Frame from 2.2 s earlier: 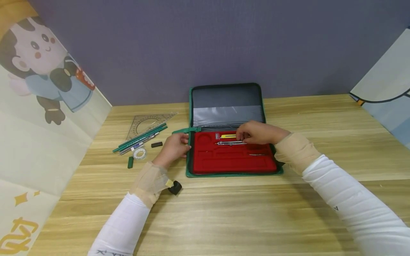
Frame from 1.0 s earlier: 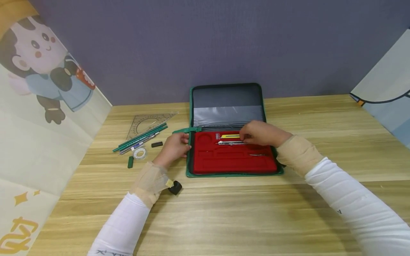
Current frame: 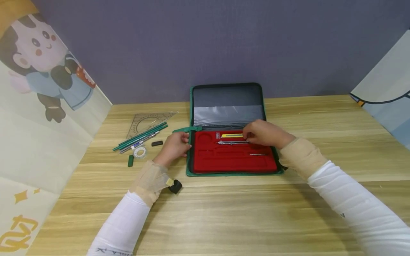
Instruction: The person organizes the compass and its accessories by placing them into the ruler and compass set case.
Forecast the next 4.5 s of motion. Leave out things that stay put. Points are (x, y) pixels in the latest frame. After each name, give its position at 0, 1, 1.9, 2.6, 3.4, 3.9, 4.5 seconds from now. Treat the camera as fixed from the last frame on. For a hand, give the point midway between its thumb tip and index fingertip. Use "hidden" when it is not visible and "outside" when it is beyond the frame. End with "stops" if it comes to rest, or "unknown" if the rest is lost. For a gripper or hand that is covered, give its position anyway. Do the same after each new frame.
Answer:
left hand: (192, 142) (191, 142) (192, 142) (176, 136) (145, 144) (147, 150) (149, 154)
right hand: (249, 141) (277, 138) (276, 142) stops

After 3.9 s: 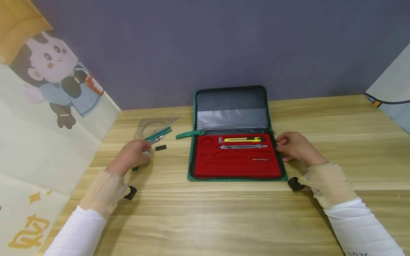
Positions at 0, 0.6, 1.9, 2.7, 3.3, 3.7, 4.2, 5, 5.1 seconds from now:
small tape roll: (146, 154) (147, 155) (184, 143) (207, 141) stops
left hand: (149, 154) (152, 158) (190, 144) (213, 143) (215, 144) (214, 144) (214, 144) (178, 145) (171, 146)

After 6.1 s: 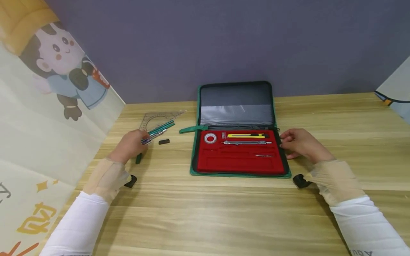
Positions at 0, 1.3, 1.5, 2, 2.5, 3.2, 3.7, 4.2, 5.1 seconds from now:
white and blue eraser: (146, 142) (148, 141) (149, 141) (152, 140) (170, 140) (203, 145) (211, 149) stops
left hand: (148, 142) (148, 143) (150, 143) (154, 141) (174, 141) (205, 147) (213, 150) (215, 153) (210, 153)

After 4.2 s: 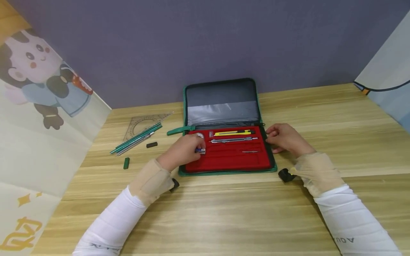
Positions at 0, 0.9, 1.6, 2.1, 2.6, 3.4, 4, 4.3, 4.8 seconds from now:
small black rectangular box: (152, 144) (152, 144) (152, 144) (152, 144) (153, 145) (161, 147) (177, 147) (189, 148) (209, 152)
left hand: (203, 152) (197, 152) (163, 146) (154, 145) (155, 146) (163, 149) (180, 149) (192, 150) (211, 153)

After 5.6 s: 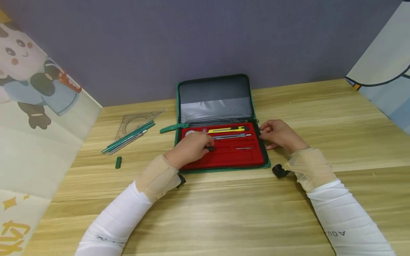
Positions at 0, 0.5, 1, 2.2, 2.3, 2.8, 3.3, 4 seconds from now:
left hand: (212, 149) (211, 148) (210, 148) (209, 149) (209, 149) (182, 145) (148, 149) (116, 161)

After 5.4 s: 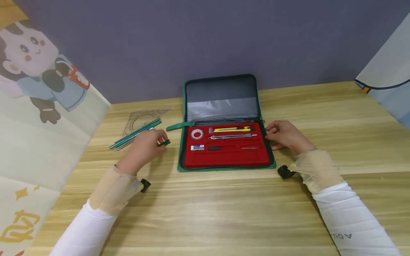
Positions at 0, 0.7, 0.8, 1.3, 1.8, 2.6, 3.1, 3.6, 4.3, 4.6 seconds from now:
small green rectangular box: (164, 143) (195, 141) (199, 142) (218, 144) (229, 147) stops
left hand: (165, 144) (198, 142) (201, 143) (219, 145) (229, 147) (231, 148) (231, 148) (218, 142) (169, 139) (151, 140)

